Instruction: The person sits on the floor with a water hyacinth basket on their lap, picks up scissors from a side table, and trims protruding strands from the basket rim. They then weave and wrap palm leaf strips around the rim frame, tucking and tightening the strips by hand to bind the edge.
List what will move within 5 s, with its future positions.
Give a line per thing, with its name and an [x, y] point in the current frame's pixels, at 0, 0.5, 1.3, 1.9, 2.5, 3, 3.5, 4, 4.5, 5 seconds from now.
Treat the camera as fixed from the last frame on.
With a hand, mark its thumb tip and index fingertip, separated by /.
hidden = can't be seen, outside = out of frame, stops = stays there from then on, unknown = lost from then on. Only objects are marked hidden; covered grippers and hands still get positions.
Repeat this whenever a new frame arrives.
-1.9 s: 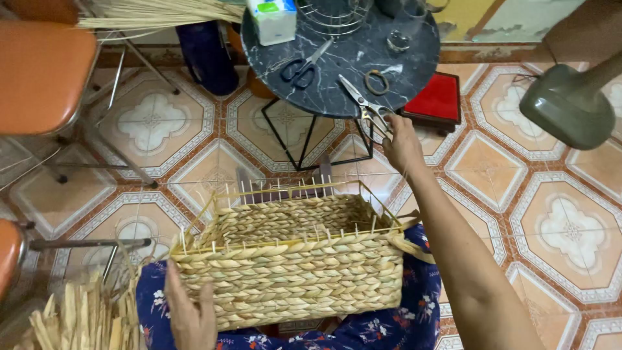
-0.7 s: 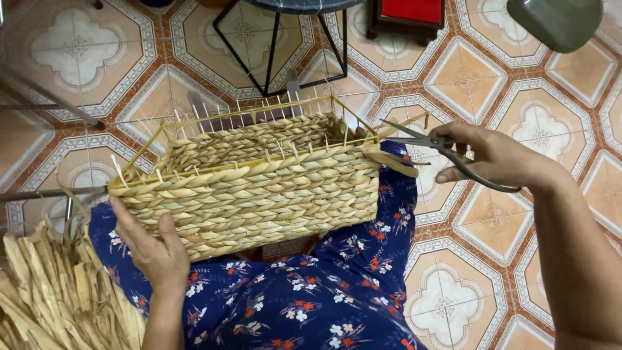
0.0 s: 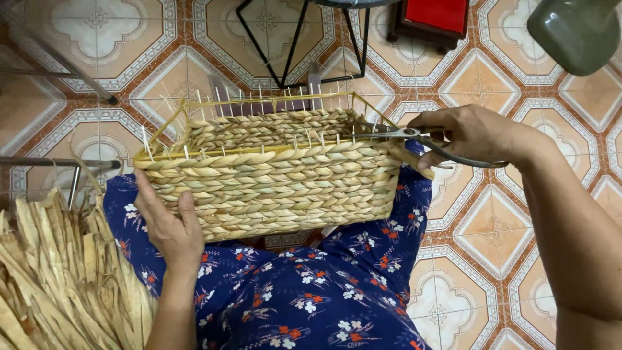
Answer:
woven water hyacinth basket: [272, 173] [271, 172] [271, 172] [268, 170] [268, 170] [264, 171] [257, 172] [265, 179] stops
large metal scissors with yellow-trimmed handles: [423, 137] [423, 139] [410, 130] [361, 136] [360, 138] [338, 141] [284, 143] [205, 154] [201, 156] [193, 156]
left hand: [187, 190]/[134, 171] [187, 189]/[134, 171] [192, 188]/[141, 172] [193, 188]/[141, 173] [197, 189]/[147, 172] stops
right hand: [414, 170]/[406, 129] [422, 154]/[412, 133] [409, 172]/[409, 128] [362, 170]/[365, 130] [363, 174]/[372, 132] [353, 166]/[354, 129] [303, 180]/[312, 130] [236, 190]/[240, 132] [228, 188]/[234, 139] [222, 190]/[226, 140]

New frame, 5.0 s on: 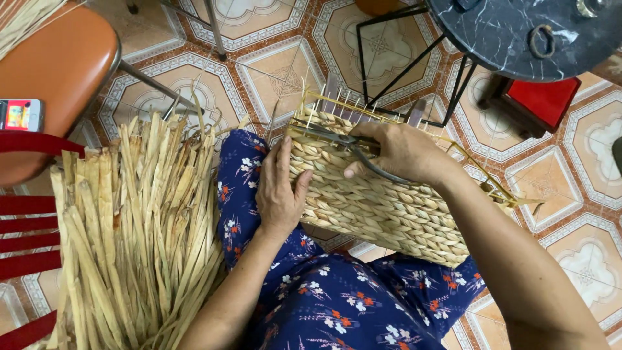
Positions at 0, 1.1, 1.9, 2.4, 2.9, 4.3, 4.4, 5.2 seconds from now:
woven water hyacinth basket: [384, 190] [383, 188] [398, 183] [407, 181] [399, 181] [407, 189] [407, 190] [397, 190]
large metal scissors with yellow-trimmed handles: [355, 144] [349, 140] [521, 74] [517, 61] [522, 79] stops
left hand: [312, 171]/[285, 138] [312, 170]/[284, 136] [315, 143]/[300, 117] [315, 133]/[309, 111] [320, 131]/[321, 111] [395, 158]/[388, 151] [394, 158]/[385, 153] [444, 191]/[426, 183]
right hand: [345, 182]/[354, 139] [342, 176]/[349, 136] [516, 90]/[534, 72] [532, 75]/[534, 61] [466, 115]/[473, 89] [380, 206]/[393, 171] [377, 206]/[393, 169] [437, 236]/[468, 207]

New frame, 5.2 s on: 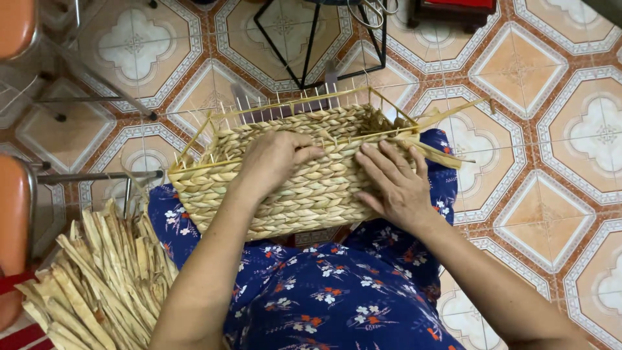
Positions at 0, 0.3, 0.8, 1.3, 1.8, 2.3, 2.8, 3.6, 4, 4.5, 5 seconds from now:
large metal scissors with yellow-trimmed handles: [369, 8] [369, 8] [369, 8] [369, 8] [369, 8] [356, 11] [396, 4] [419, 209] [357, 222] [314, 201] [272, 196]
left hand: [324, 154]/[313, 154] [323, 156]/[307, 153] [326, 156]/[309, 152] [322, 154]/[319, 146] [319, 160]/[322, 154] [320, 145]/[325, 133] [329, 147]/[329, 138] [329, 144]/[331, 139] [207, 178]/[205, 169] [243, 188]/[233, 192] [229, 197]/[222, 197]
right hand: [358, 192]/[360, 154] [347, 188]/[356, 144] [377, 173]/[375, 150] [393, 162]/[394, 149] [433, 83]/[428, 75] [363, 25]/outside outside [422, 229]/[423, 189] [384, 248]/[377, 207] [345, 221]/[334, 184] [313, 212]/[289, 178]

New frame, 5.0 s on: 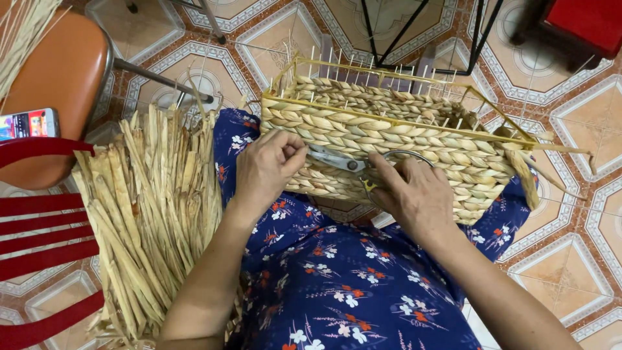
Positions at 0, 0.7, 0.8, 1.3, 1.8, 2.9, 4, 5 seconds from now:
woven water hyacinth basket: [384, 146] [375, 158] [379, 150] [407, 140] [406, 148] [419, 148] [387, 200] [369, 243]
large metal scissors with yellow-trimmed handles: [362, 167] outside outside outside outside stops
long dried leaf strip: [524, 177] hidden hidden hidden [512, 174] outside [380, 286] [383, 255]
left hand: [304, 150]/[298, 148] [264, 138]/[245, 108] [261, 136]/[246, 106] [270, 132]/[248, 99] [505, 147]/[538, 127] [566, 88]/[578, 60] [291, 219]/[294, 201] [283, 208]/[282, 191]
right hand: [376, 196]/[373, 154] [554, 27]/outside [539, 10]/outside outside [500, 191]/[523, 171] [545, 161]/[550, 143] [471, 247]/[489, 224] [333, 198]/[330, 165]

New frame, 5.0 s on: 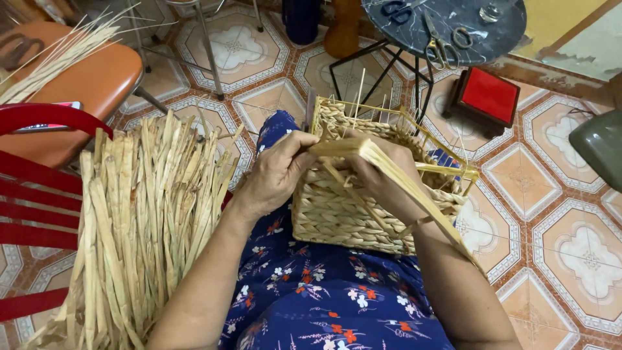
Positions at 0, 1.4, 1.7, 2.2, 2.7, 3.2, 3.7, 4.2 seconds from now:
long dried leaf strip: [394, 173] [362, 167] [394, 179] [365, 171] [389, 195] [378, 181] [453, 208] [430, 156]
left hand: [316, 154]/[316, 143] [328, 147]/[336, 145] [345, 159]/[346, 149] [347, 158]/[348, 153] [348, 153]/[354, 145] [351, 154]/[350, 142] [363, 166]/[367, 158] [351, 166]/[349, 160]
right hand: [350, 153]/[346, 135] [362, 218]/[352, 203] [415, 149]/[405, 126] [354, 180]/[356, 168] [393, 182]/[409, 178] [399, 202]/[398, 184] [381, 173]/[380, 164] [485, 158]/[481, 142]

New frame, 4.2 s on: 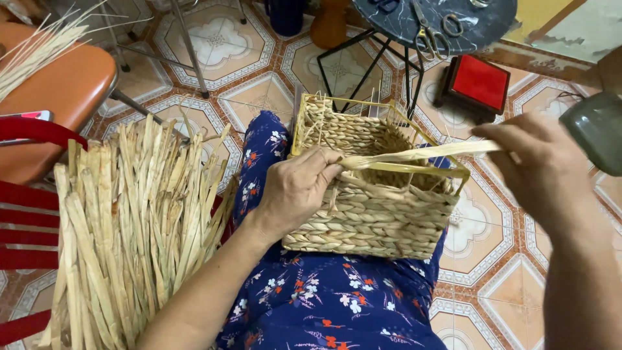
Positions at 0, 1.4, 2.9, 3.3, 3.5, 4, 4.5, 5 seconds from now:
woven water hyacinth basket: [371, 183] [357, 178] [366, 183] [366, 184] [368, 179] [377, 183] [387, 185] [382, 182]
long dried leaf strip: [423, 153] [379, 170] [348, 188] [342, 185] [345, 156] [358, 161] [364, 169] [345, 169]
left hand: [341, 167]/[339, 161] [320, 195]/[324, 181] [324, 203]/[324, 192] [324, 202]/[323, 190] [320, 192]/[322, 173] [324, 169]/[327, 142] [334, 156]/[325, 139] [337, 167]/[340, 160]
right hand: [481, 152]/[477, 136] [339, 171]/[343, 157] [386, 82]/[393, 82] [334, 163]/[325, 160] [357, 131]/[349, 126] [372, 159]/[377, 157] [382, 167]/[370, 163] [356, 176]/[359, 164]

